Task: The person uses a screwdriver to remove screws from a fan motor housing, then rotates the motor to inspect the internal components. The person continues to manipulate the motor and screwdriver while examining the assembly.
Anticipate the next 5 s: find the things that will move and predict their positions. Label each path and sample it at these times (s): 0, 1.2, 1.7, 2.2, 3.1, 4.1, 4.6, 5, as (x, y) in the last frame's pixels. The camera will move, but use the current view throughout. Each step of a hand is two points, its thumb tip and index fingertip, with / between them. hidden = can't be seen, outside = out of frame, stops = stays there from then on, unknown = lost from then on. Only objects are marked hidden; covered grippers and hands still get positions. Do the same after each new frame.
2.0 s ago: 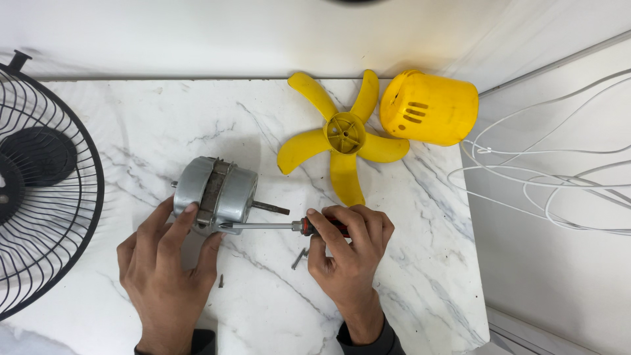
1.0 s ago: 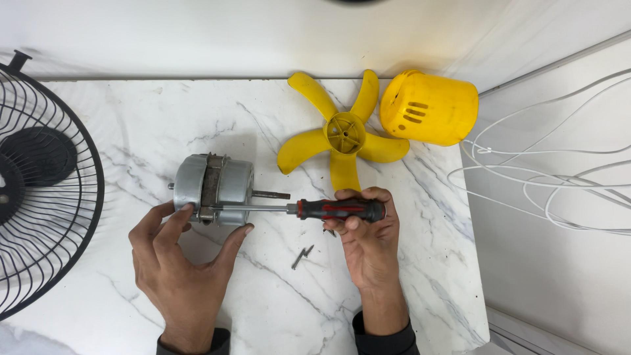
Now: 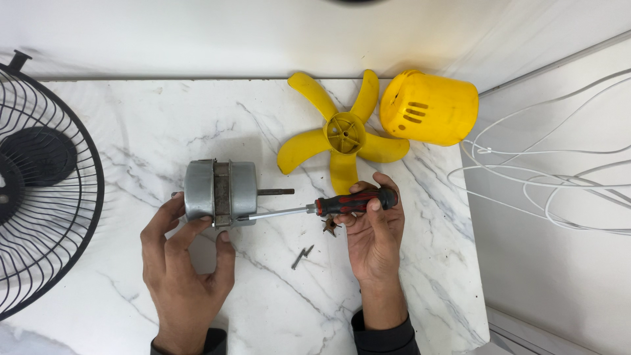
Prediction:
red and black screwdriver: (320, 207) (319, 213) (318, 212) (319, 214) (320, 213) (318, 214) stops
left hand: (223, 235)/(199, 219) (208, 237)/(204, 230) stops
right hand: (376, 200)/(375, 174) (381, 204)/(375, 179) (367, 211)/(371, 177) (378, 209)/(374, 177) (357, 215)/(387, 166) (358, 217)/(391, 179) (354, 221)/(383, 187) (358, 219)/(382, 184)

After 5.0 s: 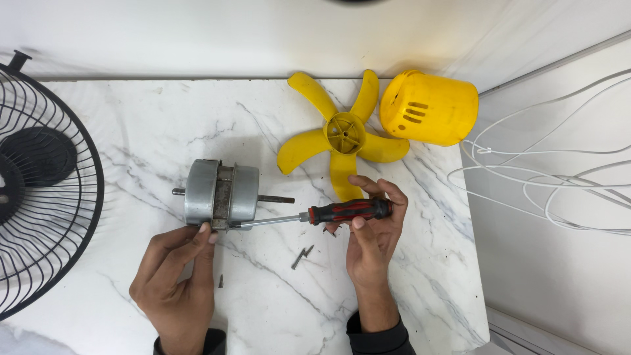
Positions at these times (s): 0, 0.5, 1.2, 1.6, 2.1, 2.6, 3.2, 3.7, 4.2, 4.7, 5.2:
right hand: (357, 219)/(381, 184) (366, 210)/(391, 176) (362, 213)/(388, 170) (368, 210)/(392, 171) (368, 214)/(392, 173) (358, 216)/(398, 172) (365, 208)/(400, 167) (367, 204)/(398, 165) (370, 208)/(400, 167) (378, 209)/(399, 169) (378, 213)/(396, 171)

